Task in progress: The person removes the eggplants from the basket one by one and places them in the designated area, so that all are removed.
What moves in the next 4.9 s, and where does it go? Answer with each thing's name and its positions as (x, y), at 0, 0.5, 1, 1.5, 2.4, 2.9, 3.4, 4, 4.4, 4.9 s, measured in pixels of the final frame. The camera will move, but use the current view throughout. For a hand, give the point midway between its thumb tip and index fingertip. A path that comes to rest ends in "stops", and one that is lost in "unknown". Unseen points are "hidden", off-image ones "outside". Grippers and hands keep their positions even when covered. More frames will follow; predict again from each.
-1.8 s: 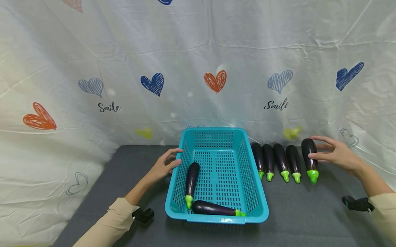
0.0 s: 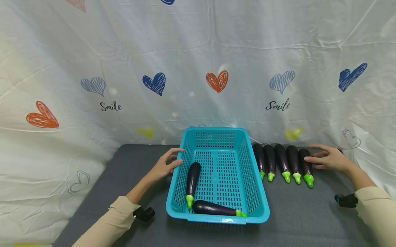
right hand: (307, 153) (310, 139) (298, 122) (274, 114) (246, 124) (219, 125) (203, 139) (199, 150) (195, 157) (191, 164)

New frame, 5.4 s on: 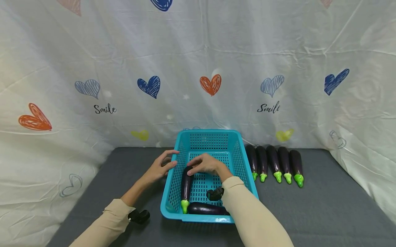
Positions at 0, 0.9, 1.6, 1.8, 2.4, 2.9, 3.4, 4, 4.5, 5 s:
purple eggplant with green stem: (187, 187) (186, 186) (188, 178) (188, 175) (191, 160) (197, 145) (210, 140) (227, 136) (246, 142) (261, 148)
right hand: (186, 169) (186, 169) (186, 160) (186, 156) (190, 142) (197, 129) (209, 122) (228, 117) (246, 124) (261, 130)

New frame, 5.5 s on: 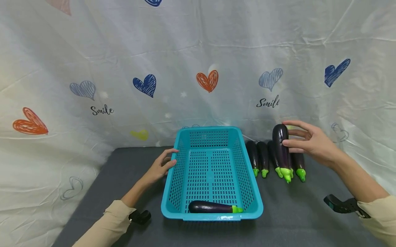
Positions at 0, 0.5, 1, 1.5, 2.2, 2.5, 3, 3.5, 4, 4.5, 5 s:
purple eggplant with green stem: (282, 151) hidden (315, 163) (317, 161) (312, 163) (311, 164) stops
right hand: (282, 132) (306, 141) (315, 145) (316, 145) (310, 148) (308, 150) (313, 143) (303, 128) (273, 124) (256, 130) (238, 153)

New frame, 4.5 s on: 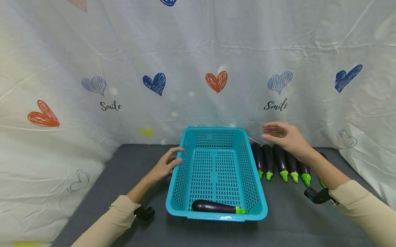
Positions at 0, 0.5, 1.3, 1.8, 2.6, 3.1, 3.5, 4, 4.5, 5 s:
purple eggplant with green stem: (217, 207) (217, 207) (217, 207) (217, 207) (217, 207) (216, 206) (214, 200) (216, 184) (225, 175) (236, 169)
right hand: (262, 132) (244, 155) (217, 181) (206, 192) (201, 203) (201, 203) (200, 195) (207, 175) (219, 163) (232, 155)

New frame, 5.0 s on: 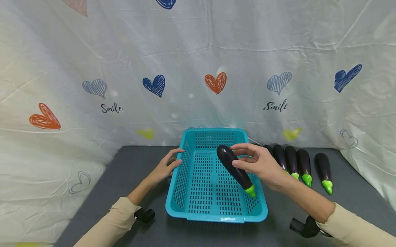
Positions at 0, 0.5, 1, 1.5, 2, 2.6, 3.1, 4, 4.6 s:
purple eggplant with green stem: (236, 169) (249, 165) (268, 160) (278, 163) (288, 170) (312, 172) (335, 181) (348, 189) (346, 190)
right hand: (232, 156) (248, 150) (268, 142) (280, 144) (289, 149) (313, 155) (330, 160) (343, 169) (342, 172)

